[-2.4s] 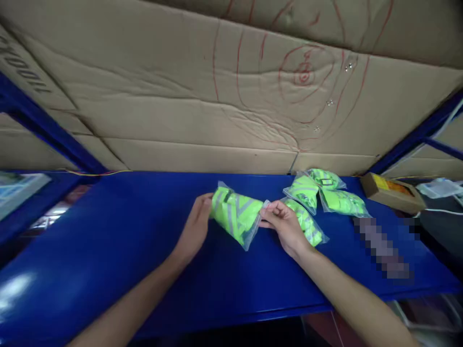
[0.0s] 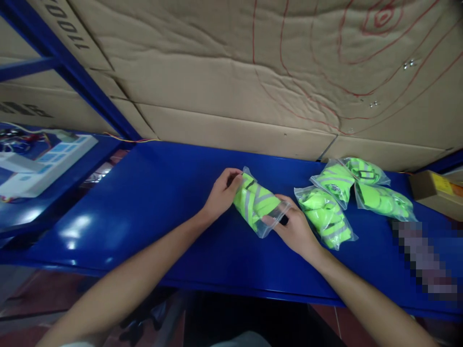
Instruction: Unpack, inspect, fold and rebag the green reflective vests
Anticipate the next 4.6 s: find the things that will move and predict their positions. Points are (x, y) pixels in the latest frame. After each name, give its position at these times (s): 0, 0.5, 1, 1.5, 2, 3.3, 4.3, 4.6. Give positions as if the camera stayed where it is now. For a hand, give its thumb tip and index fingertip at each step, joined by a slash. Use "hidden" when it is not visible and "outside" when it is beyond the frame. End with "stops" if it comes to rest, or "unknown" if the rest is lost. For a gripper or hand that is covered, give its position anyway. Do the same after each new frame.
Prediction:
green reflective strap vest: (255, 203) (254, 195) (239, 195) (253, 192) (258, 196) (264, 207) (263, 214) (260, 208)
clear plastic bag: (259, 204) (244, 191) (205, 173) (197, 158) (210, 161) stops
left hand: (243, 176)/(243, 176) (222, 158)/(221, 162) (181, 147)/(182, 150) (169, 143)/(159, 139) (261, 209)/(258, 183) (264, 199)/(263, 185) (267, 213)/(269, 188) (254, 202)/(261, 186)
right hand: (263, 217)/(264, 207) (270, 206)/(268, 204) (266, 214)/(274, 219) (277, 221)/(266, 221) (270, 216)/(268, 216) (267, 217)/(276, 194) (279, 223)/(268, 204) (277, 212)/(276, 187)

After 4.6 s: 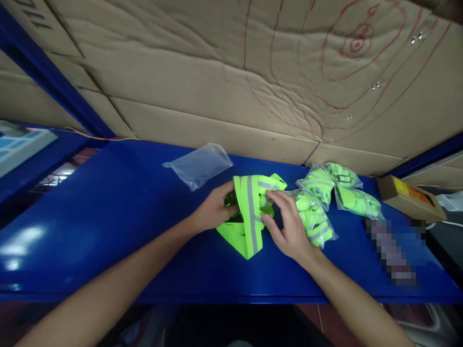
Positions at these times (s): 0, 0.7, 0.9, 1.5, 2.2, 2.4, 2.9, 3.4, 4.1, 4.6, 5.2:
green reflective strap vest: (250, 212) (252, 212) (259, 207) (257, 195) (250, 213) (250, 213) (250, 205) stops
left hand: (244, 206)/(251, 190) (249, 192)/(253, 189) (228, 173)/(229, 155) (228, 189)/(231, 183) (261, 228)/(265, 206) (257, 208)/(256, 198) (249, 193)/(242, 184) (251, 214)/(262, 195) (246, 210)/(258, 205) (247, 213)/(255, 209) (249, 213)/(254, 201)
right hand: (266, 215)/(266, 190) (277, 207)/(277, 196) (287, 202)/(291, 198) (301, 194)/(309, 193) (271, 224)/(274, 230) (253, 234)/(254, 226) (265, 219)/(271, 203) (273, 205)/(272, 200) (269, 211)/(267, 204) (269, 211)/(266, 205) (281, 203)/(278, 200)

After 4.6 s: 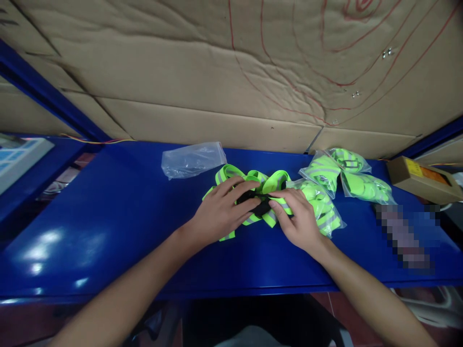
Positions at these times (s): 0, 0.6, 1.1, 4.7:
green reflective strap vest: (253, 198) (254, 197) (251, 192) (235, 233)
left hand: (249, 207)/(257, 202) (251, 207)/(255, 195) (215, 166)/(220, 155) outside
right hand: (271, 204)/(268, 199) (284, 195)/(280, 192) (298, 180)/(294, 167) unknown

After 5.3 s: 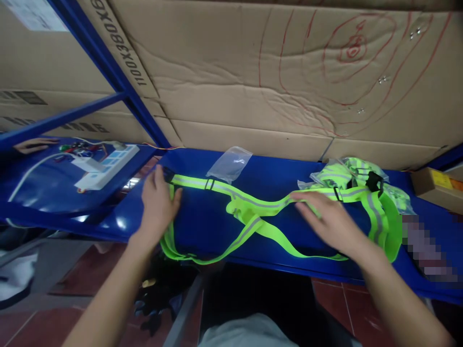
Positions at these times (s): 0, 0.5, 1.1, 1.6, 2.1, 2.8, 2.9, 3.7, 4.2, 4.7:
green reflective strap vest: (253, 217) (254, 219) (259, 245) (261, 248) (268, 234) (273, 233) (274, 234) (280, 233) (282, 233) (276, 235)
left hand: (187, 189)/(168, 174) (232, 235)/(238, 233) (266, 308)/(282, 304) (253, 343)/(278, 321) (242, 263)/(251, 256) (263, 260)/(268, 238) (263, 259)/(270, 235) (281, 255)/(272, 225) (256, 223)/(254, 215) (239, 213)/(243, 200)
right hand: (301, 205)/(293, 193) (282, 242)/(267, 230) (260, 261)/(257, 232) (260, 252)/(263, 216) (260, 240)/(255, 225) (283, 240)/(277, 227) (280, 241)/(275, 227) (290, 242)/(287, 232) (298, 241)/(294, 242) (286, 243)/(282, 238)

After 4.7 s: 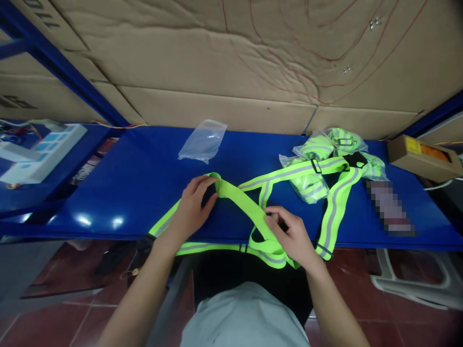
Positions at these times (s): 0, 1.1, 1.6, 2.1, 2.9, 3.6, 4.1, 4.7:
green reflective strap vest: (257, 212) (236, 212) (232, 213) (236, 211) (227, 199) (247, 164) (261, 174) (263, 174)
left hand: (217, 194)/(220, 179) (170, 178)/(160, 166) (150, 191)/(151, 181) (109, 197)/(106, 189) (67, 178)/(33, 193) (51, 84)/(54, 82) unknown
right hand: (267, 219)/(263, 215) (346, 169)/(361, 161) (373, 156)/(392, 154) (397, 119)/(399, 114) (376, 128)/(365, 129) (406, 115)/(401, 116) (325, 127)/(332, 109) (276, 156)/(280, 122)

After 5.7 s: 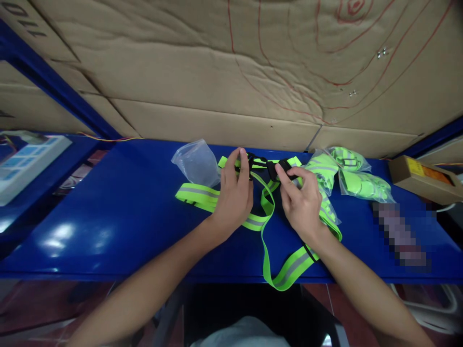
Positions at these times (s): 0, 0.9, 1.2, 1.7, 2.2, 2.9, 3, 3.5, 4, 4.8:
green reflective strap vest: (264, 204) (265, 207) (267, 210) (269, 210) (269, 211) (277, 227) (271, 244) hidden (320, 331) (214, 248)
left hand: (249, 180)/(248, 149) (256, 185)/(256, 156) (262, 191)/(261, 163) (257, 178)/(258, 160) (262, 182)/(258, 160) (206, 181)/(183, 137) unknown
right hand: (288, 183)/(274, 166) (283, 186)/(272, 169) (276, 191)/(264, 177) (280, 189)/(266, 181) (276, 190)/(268, 185) (258, 128)/(285, 161) unknown

